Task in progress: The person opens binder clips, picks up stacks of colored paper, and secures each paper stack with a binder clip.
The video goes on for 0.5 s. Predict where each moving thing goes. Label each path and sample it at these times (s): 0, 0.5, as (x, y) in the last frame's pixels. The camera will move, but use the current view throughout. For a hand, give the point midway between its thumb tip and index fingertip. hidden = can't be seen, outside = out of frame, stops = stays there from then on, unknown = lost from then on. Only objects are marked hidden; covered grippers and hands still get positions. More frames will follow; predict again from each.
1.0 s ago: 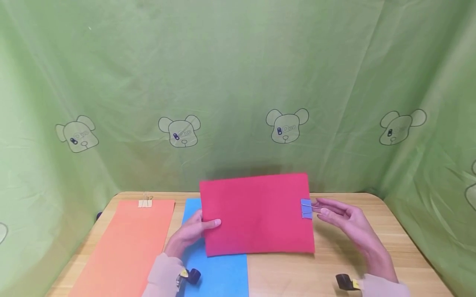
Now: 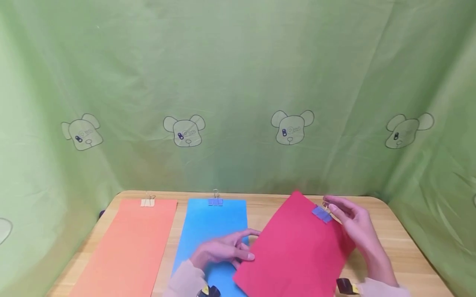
left hand: (270, 244) (277, 251)

